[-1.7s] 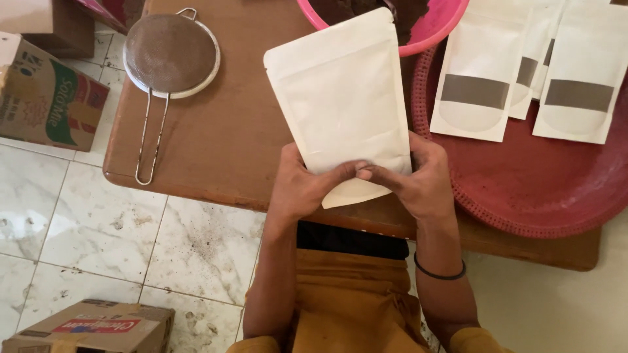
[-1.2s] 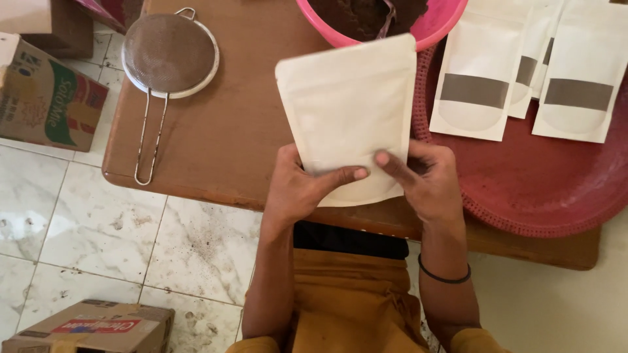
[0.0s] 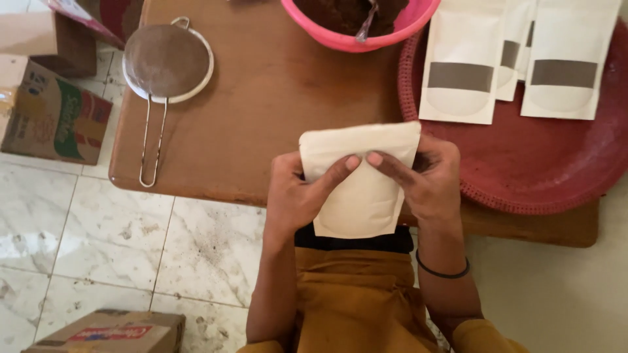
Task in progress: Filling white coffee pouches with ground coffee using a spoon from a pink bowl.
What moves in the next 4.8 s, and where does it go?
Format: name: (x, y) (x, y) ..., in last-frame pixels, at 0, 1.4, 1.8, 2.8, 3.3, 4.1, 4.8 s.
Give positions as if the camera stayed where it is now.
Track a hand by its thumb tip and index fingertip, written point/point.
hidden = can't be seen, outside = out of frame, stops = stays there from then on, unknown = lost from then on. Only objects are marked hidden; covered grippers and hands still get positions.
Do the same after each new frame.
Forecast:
white coffee pouch with window: (359, 180) (381, 166) (579, 101) (531, 65) (534, 65) (533, 73) (533, 73)
pink bowl of ground coffee: (360, 16) (360, 16) (360, 16) (360, 16) (360, 16) (360, 16) (334, 36)
left hand: (359, 160)/(342, 176) (419, 79)/(444, 97) (557, 69)/(553, 65) (524, 112)/(491, 86) (516, 106)/(496, 79) (316, 60)/(328, 22) (325, 129)/(328, 117)
right hand: (366, 157)/(378, 150) (429, 205)/(412, 174) (571, 168)/(585, 155) (534, 131)/(548, 107) (532, 130)/(545, 103) (384, 98)/(393, 23) (379, 151)/(369, 102)

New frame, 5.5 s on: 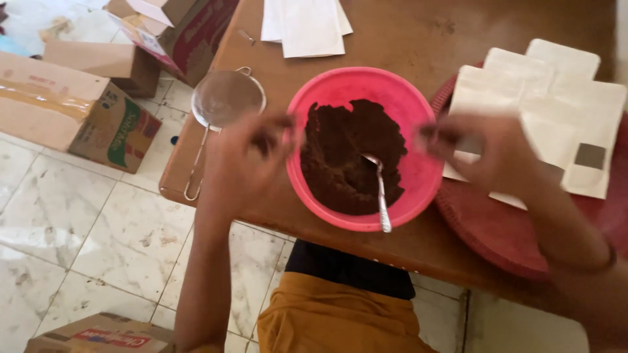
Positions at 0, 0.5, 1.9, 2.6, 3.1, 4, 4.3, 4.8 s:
white coffee pouch with window: (311, 24) (312, 24) (305, 99) (276, 164) (281, 187) (305, 150) (297, 168) (297, 170)
left hand: (301, 143)/(302, 131) (296, 55)/(290, 54) (312, 157)/(175, 52) (236, 136)/(171, 57) (360, 226)/(278, 138) (290, 186)/(188, 122) (350, 200)/(269, 122) (342, 194)/(285, 125)
right hand: (422, 145)/(412, 129) (342, 42)/(349, 49) (314, 207)/(303, 189) (317, 232)/(316, 219) (350, 211)/(333, 181) (422, 173)/(391, 178) (368, 180)/(348, 198) (319, 198)/(322, 161)

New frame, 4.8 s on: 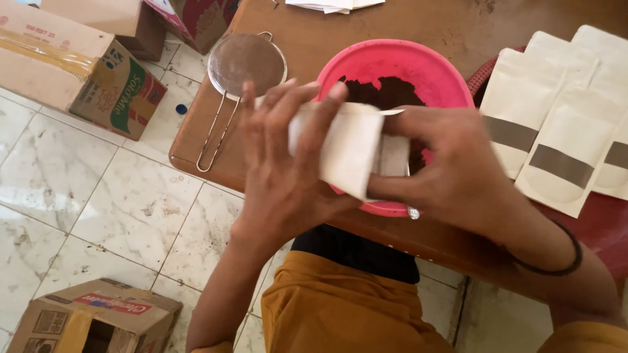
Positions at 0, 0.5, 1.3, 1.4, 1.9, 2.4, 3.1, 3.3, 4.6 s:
white coffee pouch with window: (334, 147) (289, 168) (297, 194) (304, 205) (317, 200) (324, 188) (317, 183) (316, 167) (351, 112)
metal spoon: (412, 210) (412, 210) (431, 123) (431, 118) (434, 81) (422, 110) (435, 108) (441, 105) (509, 88)
left hand: (380, 177)/(332, 95) (335, 197)/(295, 125) (324, 243)/(318, 161) (325, 254)/(330, 172) (327, 250)/(345, 166) (349, 229)/(351, 154) (342, 229)/(341, 142) (345, 198)/(338, 125) (381, 160)/(399, 71)
right hand: (357, 180)/(363, 139) (444, 180)/(397, 167) (434, 155)/(431, 143) (436, 153)/(433, 139) (449, 125)/(445, 111) (436, 136)/(430, 126) (449, 112)/(443, 109) (464, 101)/(460, 103) (530, 75)/(522, 81)

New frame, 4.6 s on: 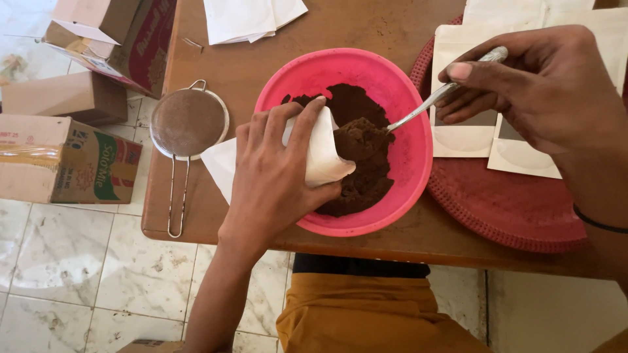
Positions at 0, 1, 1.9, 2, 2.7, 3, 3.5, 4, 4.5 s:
white coffee pouch with window: (289, 152) (275, 162) (239, 190) (236, 191) (256, 226) (267, 218) (272, 212) (289, 175) (296, 156)
metal spoon: (417, 111) (329, 136) (312, 181) (358, 149) (356, 131) (350, 144) (364, 136) (421, 100) (432, 106)
left hand: (338, 185)/(320, 101) (322, 186)/(272, 115) (285, 185)/(202, 150) (278, 184)/(199, 153) (293, 251)/(260, 186) (305, 233)/(274, 177) (312, 231)/(281, 172) (322, 198)/(299, 131) (340, 181)/(313, 107)
right hand: (454, 70)/(450, 75) (339, 118)/(340, 106) (449, 254)/(392, 222) (481, 245)/(432, 209) (369, 143)/(366, 133) (363, 149)/(359, 137) (373, 120)/(372, 118) (457, 57)/(456, 67) (485, 53)/(482, 56)

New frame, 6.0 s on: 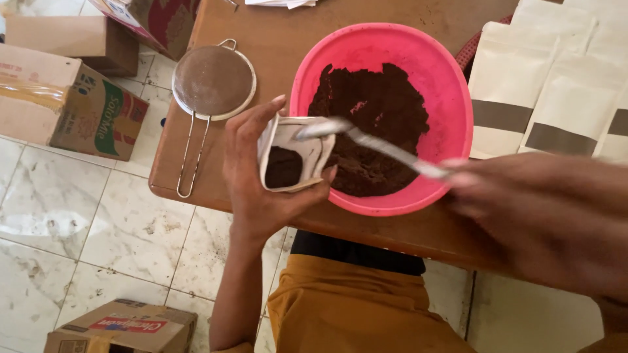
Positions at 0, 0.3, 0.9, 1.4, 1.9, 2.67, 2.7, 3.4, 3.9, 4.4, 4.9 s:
white coffee pouch with window: (291, 155) (285, 167) (286, 167) (300, 163) (304, 156) (295, 150) (294, 150) (234, 162) (232, 172) (267, 190) (374, 179)
pink bowl of ground coffee: (382, 120) (382, 120) (382, 120) (382, 120) (382, 120) (382, 120) (382, 120) (382, 120) (377, 107) (414, 7) (453, 27)
metal spoon: (378, 145) (424, 99) (397, 136) (463, 104) (453, 137) (346, 157) (344, 157) (408, 131) (388, 155) (423, 56) (423, 56)
left hand: (332, 167)/(277, 106) (319, 174)/(274, 119) (317, 176)/(275, 120) (339, 181)/(304, 119) (356, 169)/(321, 109) (330, 158)/(283, 100) (331, 159)/(282, 100) (221, 167)/(163, 78) (198, 173)/(165, 86) (232, 198)/(212, 93) (340, 151)/(358, 53)
right hand: (512, 208)/(453, 187) (447, 122)/(448, 119) (418, 136)/(418, 127) (523, 75)/(517, 76) (509, 103)/(497, 98) (392, 204)/(375, 189) (400, 207)/(378, 190) (442, 175)/(440, 160) (390, 204)/(403, 185) (388, 92)/(416, 89) (415, 239)/(442, 157)

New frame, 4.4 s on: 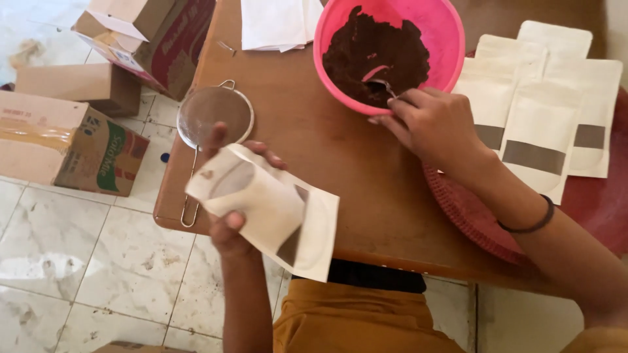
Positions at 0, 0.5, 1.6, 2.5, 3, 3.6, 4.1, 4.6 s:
white coffee pouch with window: (270, 209) (365, 194) (403, 176) (394, 167) (407, 157) (390, 174) (397, 185) (395, 191)
pink bowl of ground coffee: (389, 47) (387, 81) stops
left hand: (239, 217)/(218, 127) (333, 171)/(344, 87) (393, 145)/(453, 65) (396, 204)/(394, 209) (405, 227)/(396, 199) (410, 232)/(396, 209) (392, 216)/(386, 221) (401, 212)/(386, 225)
right hand: (373, 118)/(397, 114) (408, 248)/(425, 172) (401, 260)/(409, 215) (391, 233)/(397, 214) (409, 216)/(409, 211) (404, 214)/(403, 211) (413, 209)/(410, 219) (396, 217)/(404, 202)

